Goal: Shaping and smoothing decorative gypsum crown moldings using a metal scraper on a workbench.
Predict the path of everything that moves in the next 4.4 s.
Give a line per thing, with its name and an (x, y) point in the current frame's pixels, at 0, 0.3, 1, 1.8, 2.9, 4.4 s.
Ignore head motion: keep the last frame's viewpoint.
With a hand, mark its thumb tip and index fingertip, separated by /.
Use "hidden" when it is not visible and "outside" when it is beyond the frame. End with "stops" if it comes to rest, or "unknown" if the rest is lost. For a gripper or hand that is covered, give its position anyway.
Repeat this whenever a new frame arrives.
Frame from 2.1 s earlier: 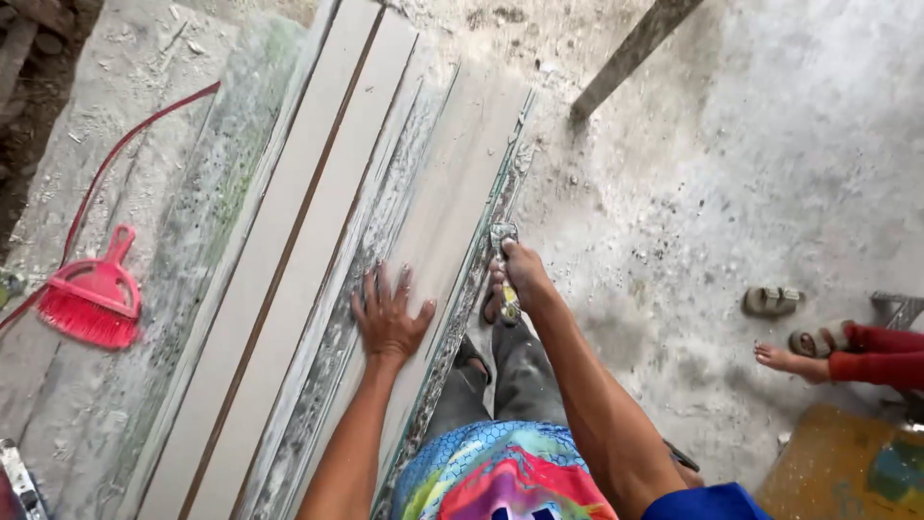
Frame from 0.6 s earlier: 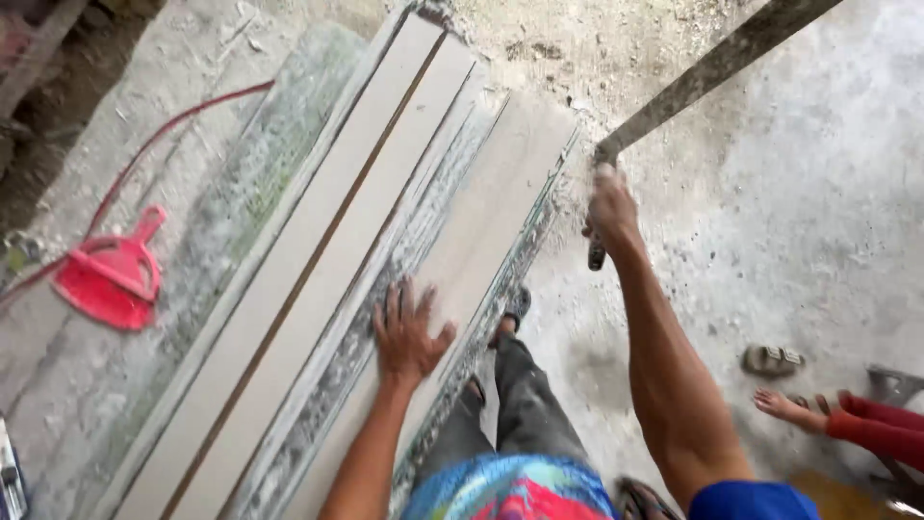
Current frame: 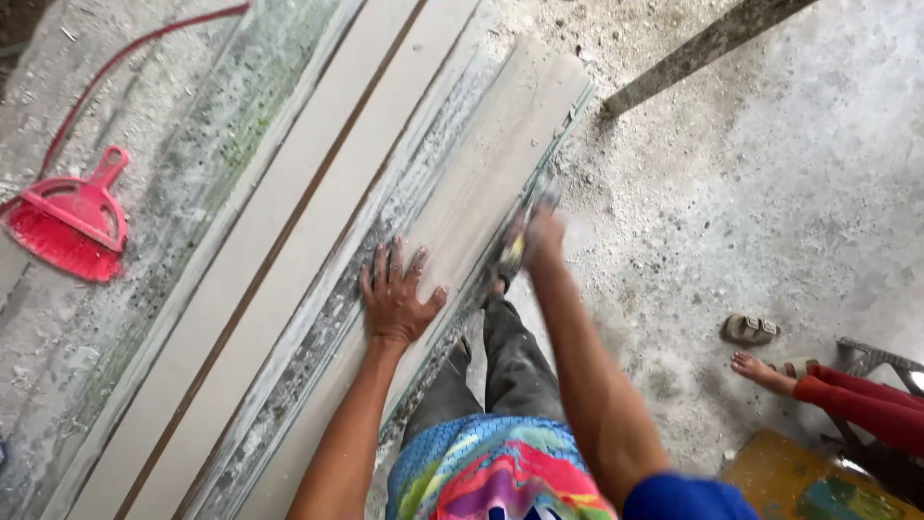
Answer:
scraper with yellow and black handle: (523, 235) (510, 260) (569, 174) (602, 128) (622, 191) (624, 69)
left hand: (443, 291)/(425, 248) (445, 291)/(426, 251) (446, 292)/(428, 252) (442, 297)/(423, 256) (446, 290)/(427, 255) (541, 48)/(502, 29)
right hand: (540, 212)/(526, 218) (534, 223)/(518, 229) (547, 157)/(553, 158) (592, 114)/(582, 122) (609, 171)/(615, 153) (638, 63)/(617, 73)

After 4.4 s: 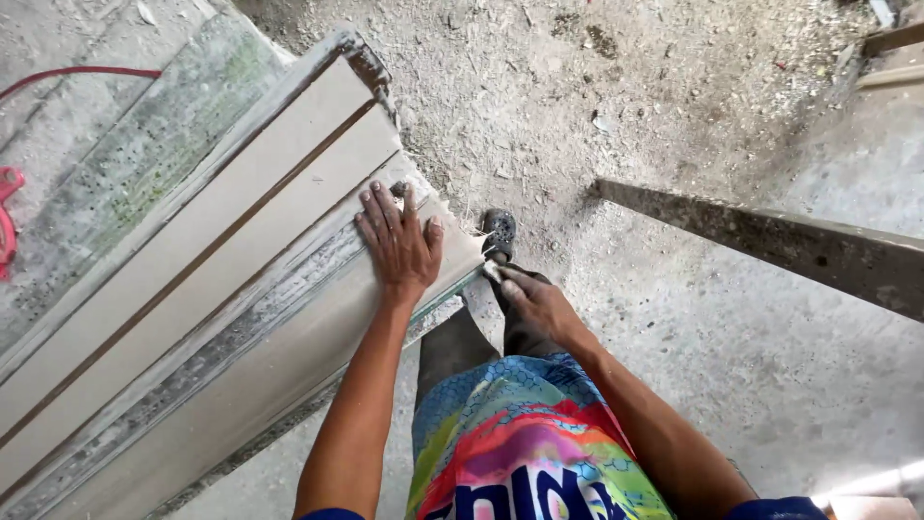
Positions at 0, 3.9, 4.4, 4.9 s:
left hand: (435, 217)/(404, 185) outside outside outside

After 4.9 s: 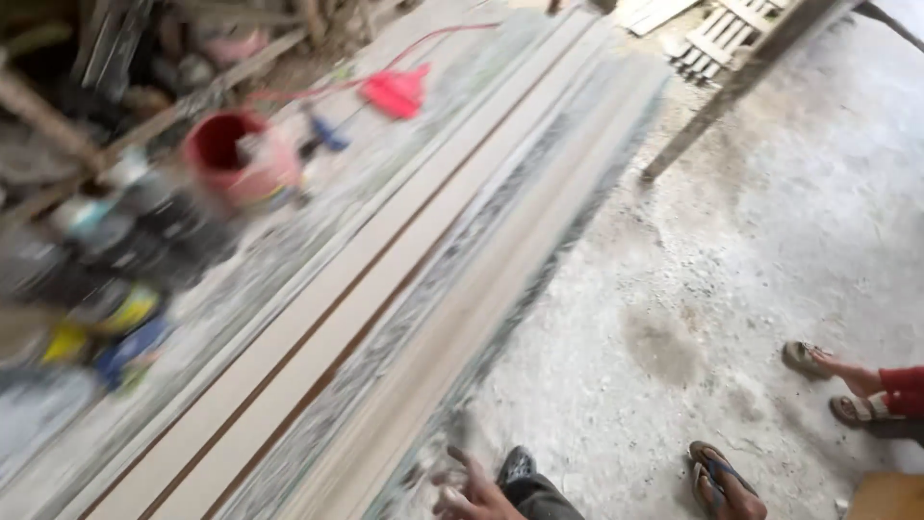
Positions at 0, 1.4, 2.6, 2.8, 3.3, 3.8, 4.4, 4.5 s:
metal scraper with red-tipped wooden handle: (462, 455) (722, 100) (690, 44) (702, 47) (681, 55) (718, 57) outside outside
left hand: (474, 479)/(470, 465) (652, 68)/(636, 56) (651, 52)/(629, 42) (650, 51)/(628, 42) (649, 53)/(628, 42) (651, 51)/(628, 42) (639, 51)/(623, 54) (638, 53)/(622, 53)
right hand: (455, 481)/(450, 452) (718, 88)/(704, 102) (694, 36)/(679, 52) (701, 37)/(688, 55) (683, 45)/(672, 65) (715, 52)/(703, 60) outside outside

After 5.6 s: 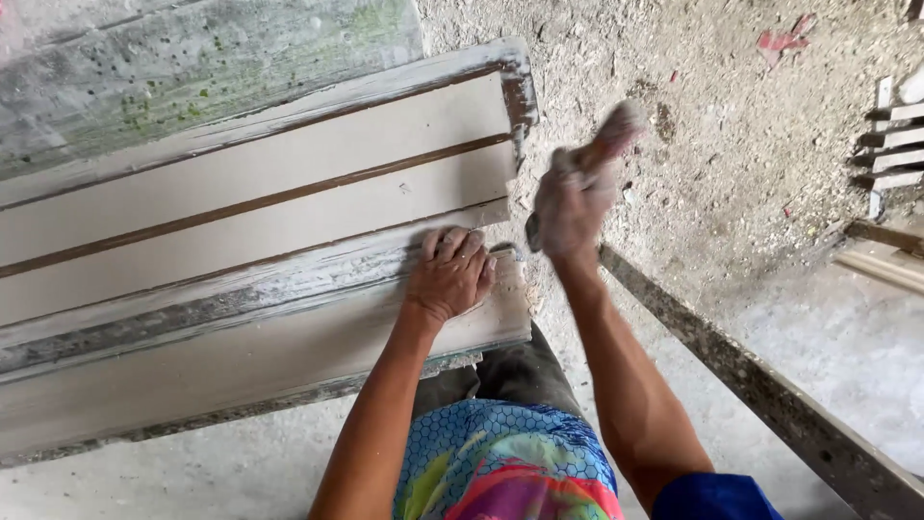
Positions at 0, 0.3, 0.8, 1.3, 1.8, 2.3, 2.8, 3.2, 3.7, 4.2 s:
metal scraper with red-tipped wooden handle: (580, 170) (589, 163) (551, 200) (585, 179) (557, 212) (557, 238) (641, 236) (600, 379) (571, 365) (555, 349)
left hand: (495, 260)/(480, 256) (494, 264)/(484, 251) (494, 260)/(485, 251) (492, 266)/(483, 251) (491, 263)/(487, 246) (498, 266)/(490, 247) (489, 263)/(495, 243) (488, 267)/(495, 248) (498, 295)/(487, 267) (503, 295)/(492, 266)
right hand: (550, 161)/(588, 136) (555, 155)/(565, 175) (531, 186)/(536, 210) (553, 186)/(548, 208) (537, 207)/(536, 224) (547, 220)/(545, 227) (618, 226)/(616, 243) (569, 409)/(598, 347) (563, 394)/(573, 354) (562, 353)/(546, 331)

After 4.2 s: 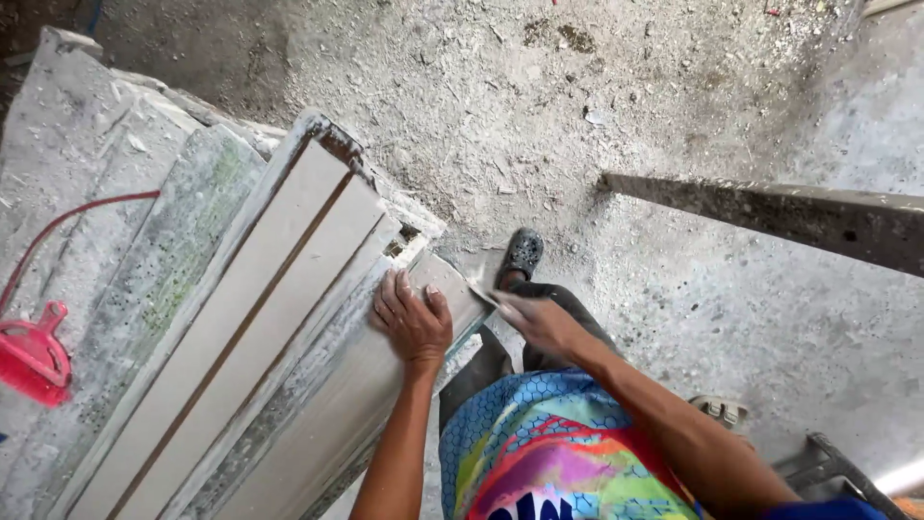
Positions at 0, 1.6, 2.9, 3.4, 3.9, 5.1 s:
metal scraper with red-tipped wooden handle: (498, 302) hidden hidden hidden (578, 329) (549, 174)
right hand: (497, 302)/(489, 291) (610, 395)/(606, 404) unknown

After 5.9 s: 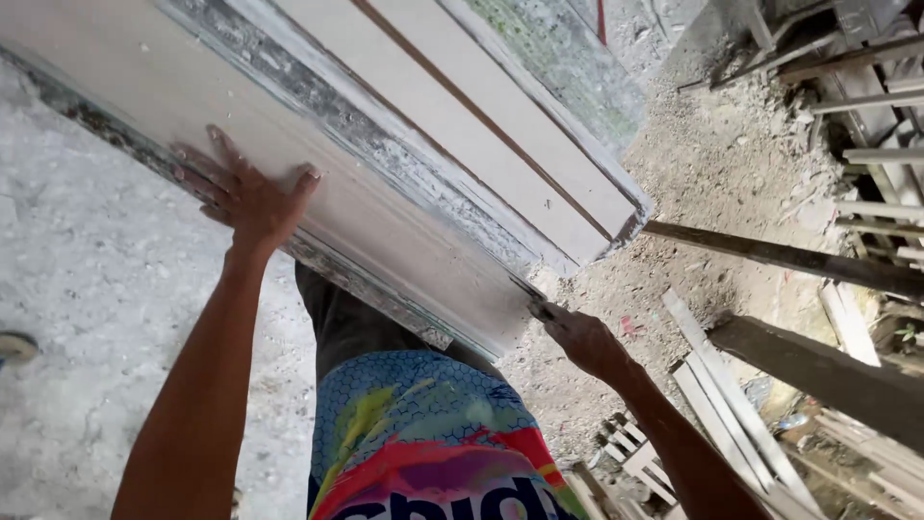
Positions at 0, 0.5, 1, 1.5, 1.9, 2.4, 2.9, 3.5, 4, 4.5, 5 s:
metal scraper with red-tipped wooden handle: (540, 300) (498, 273) (374, 176) (415, 218) (420, 226) (154, 35) (439, 241) outside outside outside outside
left hand: (317, 154)/(214, 126) (327, 185)/(225, 129) (318, 181)/(220, 126) (301, 176)/(214, 127) (316, 190)/(230, 129) (317, 200)/(235, 136) (308, 196)/(236, 142) (145, 163)/(182, 139) outside outside outside
right hand: (551, 323)/(547, 320) (498, 277)/(490, 260) (367, 187)/(379, 174) (425, 236)/(415, 225) (411, 244)/(428, 230) (135, 36)/(157, 25) (432, 245)/(436, 230) outside outside outside outside

